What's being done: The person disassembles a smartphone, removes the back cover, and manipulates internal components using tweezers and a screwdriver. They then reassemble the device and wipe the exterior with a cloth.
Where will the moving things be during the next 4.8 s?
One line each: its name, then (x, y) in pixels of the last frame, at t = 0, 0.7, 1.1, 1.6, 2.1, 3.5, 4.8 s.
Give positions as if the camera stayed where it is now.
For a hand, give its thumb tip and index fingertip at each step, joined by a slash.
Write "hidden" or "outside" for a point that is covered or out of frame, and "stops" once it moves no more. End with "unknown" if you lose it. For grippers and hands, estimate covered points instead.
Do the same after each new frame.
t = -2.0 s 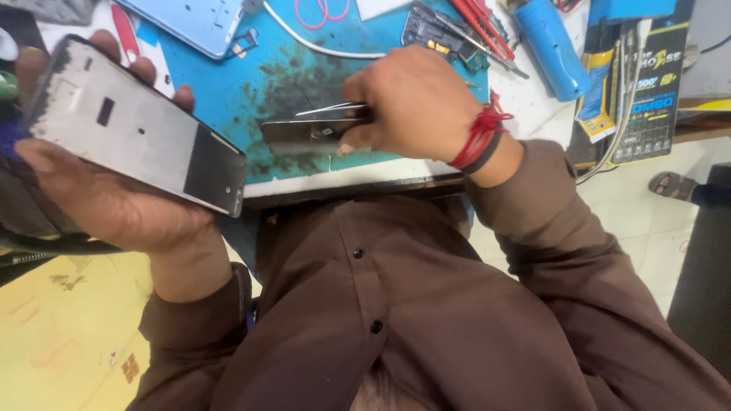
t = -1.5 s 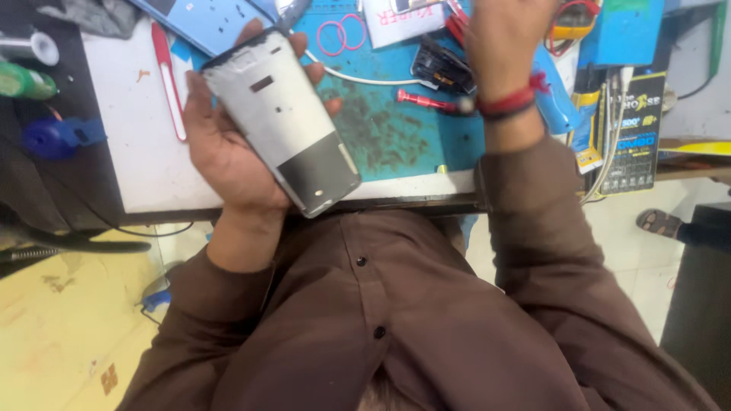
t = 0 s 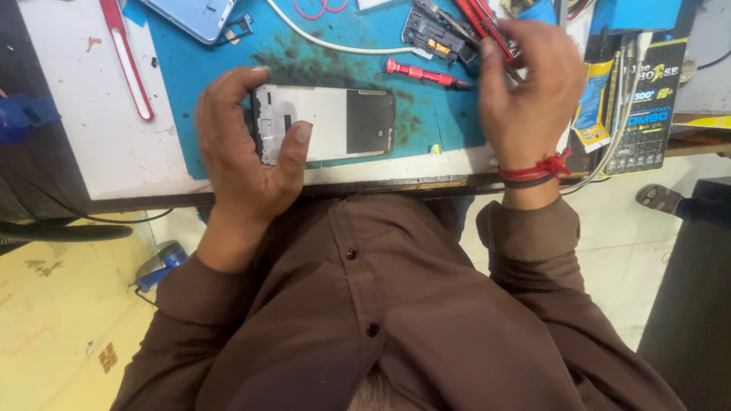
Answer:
metal tweezers: hidden hidden (433, 115) (373, 102) (327, 97) (424, 108) (441, 152)
left hand: (306, 124)/(261, 76) (312, 145)/(243, 72) (353, 138)/(350, 125) (373, 186)/(349, 124) (369, 196)/(348, 134) (374, 190)/(351, 118) (374, 161)/(366, 116)
right hand: (500, 50)/(508, 32) (523, 34)/(555, 25) (426, 133)/(426, 101) (329, 111)/(323, 88) (294, 103)/(285, 90) (394, 101)/(396, 96) (416, 147)/(417, 134)

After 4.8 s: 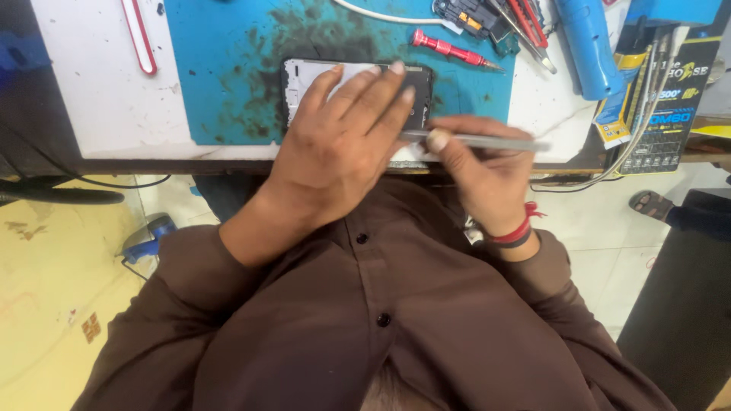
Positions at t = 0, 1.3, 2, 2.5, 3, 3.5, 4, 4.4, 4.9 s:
white and black phone frame: (358, 99) (359, 115) (358, 112) (358, 111) (360, 118) (361, 114) stops
metal tweezers: (471, 140) (448, 136) (447, 133) (441, 119) (446, 127) (447, 127) (442, 127) (408, 140) (429, 132)
left hand: (401, 143)/(400, 94) (391, 148)/(381, 88) (388, 147)/(383, 86) (387, 150)/(384, 89) (388, 151)/(384, 87) (387, 153)/(383, 90) (386, 152)/(383, 90) (377, 157)/(375, 95) (382, 153)/(373, 87)
right hand: (445, 133)/(447, 120) (433, 118)/(434, 104) (430, 110)/(431, 94) (429, 107)/(427, 91) (428, 103)/(426, 90) (430, 107)/(428, 95) (427, 109)/(424, 95) (398, 120)/(390, 103) (407, 110)/(402, 91)

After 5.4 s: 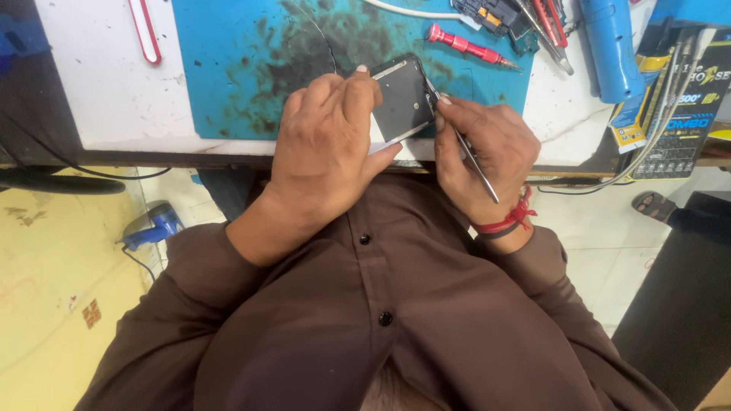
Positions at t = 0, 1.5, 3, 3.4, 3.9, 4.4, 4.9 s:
white and black phone frame: (368, 114) (368, 113) (378, 133) (390, 133) (351, 108) (369, 93) (375, 87)
metal tweezers: (460, 137) (478, 125) (515, 93) (497, 87) (559, 94) (560, 83) hidden
left hand: (392, 148)/(372, 74) (390, 148)/(376, 81) (395, 167)/(389, 119) (405, 169)/(389, 122) (392, 132)/(346, 48) (326, 96)/(342, 72) (335, 99)/(363, 103)
right hand: (444, 117)/(442, 105) (449, 100)/(446, 93) (501, 62)/(499, 40) (450, 96)/(474, 74) (531, 63)/(534, 40) (547, 65)/(573, 25) (621, 28)/(626, 16)

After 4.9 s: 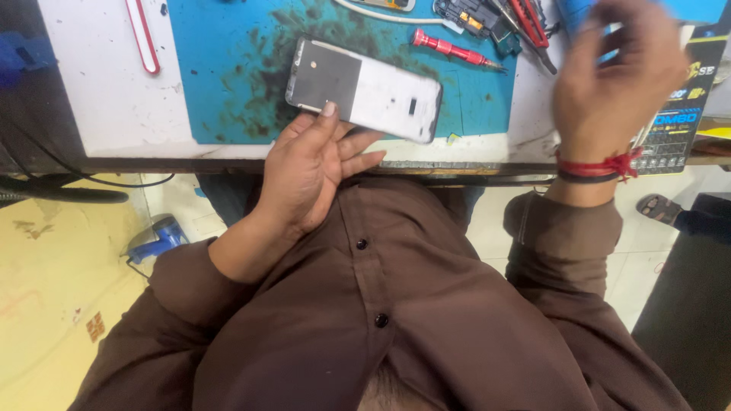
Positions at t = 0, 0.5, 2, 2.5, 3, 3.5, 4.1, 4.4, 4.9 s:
white and black phone frame: (363, 91) (374, 94) (349, 127) (362, 128) (364, 129) (367, 130) (363, 128) (368, 126) (372, 125)
red utility knife: (529, 17) (534, 19) (403, 67) (392, 72) (388, 73) (388, 75) hidden hidden hidden
left hand: (325, 105)/(353, 108) (372, 155)/(399, 150) (345, 140)/(378, 125) (317, 110)/(392, 123) (321, 110)/(393, 131) (321, 110)/(392, 131) (320, 110)/(385, 124) (321, 113)/(371, 118) (327, 114)/(381, 125)
right hand: (603, 26)/(608, 14) (544, 50)/(544, 31) (393, 68)/(387, 40) (367, 64)/(363, 47) (364, 58)/(358, 43) (363, 66)/(357, 55) (351, 115)/(343, 103) (354, 154)/(338, 137) (347, 211)/(329, 193)

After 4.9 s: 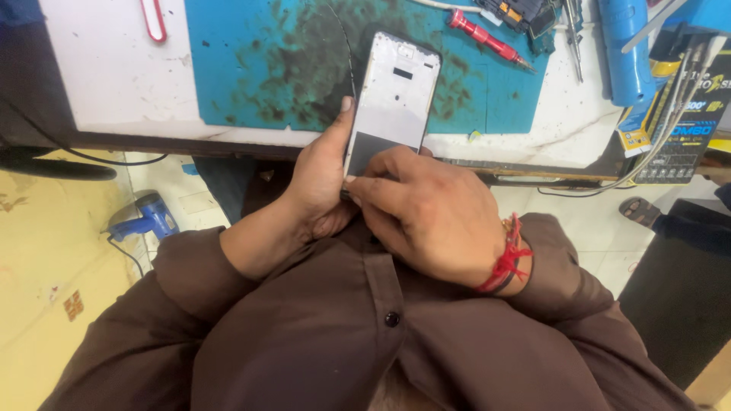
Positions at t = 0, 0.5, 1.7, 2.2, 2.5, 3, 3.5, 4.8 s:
red utility knife: hidden hidden (452, 135) (461, 81) (467, 47) (453, 65) hidden hidden
left hand: (345, 103)/(400, 119) (336, 100)/(407, 120) (339, 102)/(392, 111) (340, 98)/(408, 121) (336, 98)/(407, 121) (336, 96)/(408, 119) (335, 104)/(390, 114) (339, 91)/(410, 106)
right hand: (367, 209)/(350, 189) (399, 56)/(388, 46) (377, 179)/(346, 149) (418, 50)/(384, 38) (401, 43)/(386, 35) (389, 41)/(388, 41) (374, 99)/(367, 90) (363, 190)/(357, 169)

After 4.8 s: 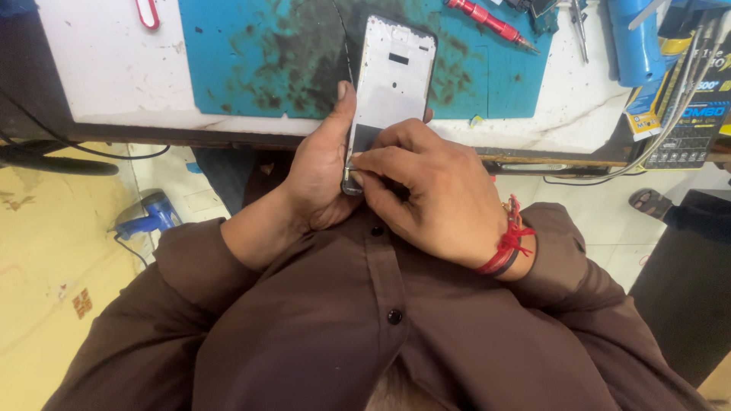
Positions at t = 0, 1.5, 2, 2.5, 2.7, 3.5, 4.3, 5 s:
white and black phone frame: (389, 108) (389, 106) (389, 108) (393, 96) (409, 87) (424, 76) stops
red utility knife: hidden hidden (451, 170) (476, 125) (481, 94) hidden (439, 79) (444, 107)
left hand: (339, 82)/(413, 96) (339, 83)/(414, 99) (341, 80)/(419, 101) (331, 88)/(418, 99) (361, 96)/(422, 94) (357, 126)/(319, 50) (358, 126)/(332, 54) (350, 126)/(331, 59)
right hand: (364, 184)/(358, 162) (367, 177)/(359, 160) (372, 206)/(364, 195) (432, 128)/(456, 89) (434, 83)/(449, 46) (391, 62)/(374, 23) (368, 57)/(353, 35) (368, 115)/(350, 100)

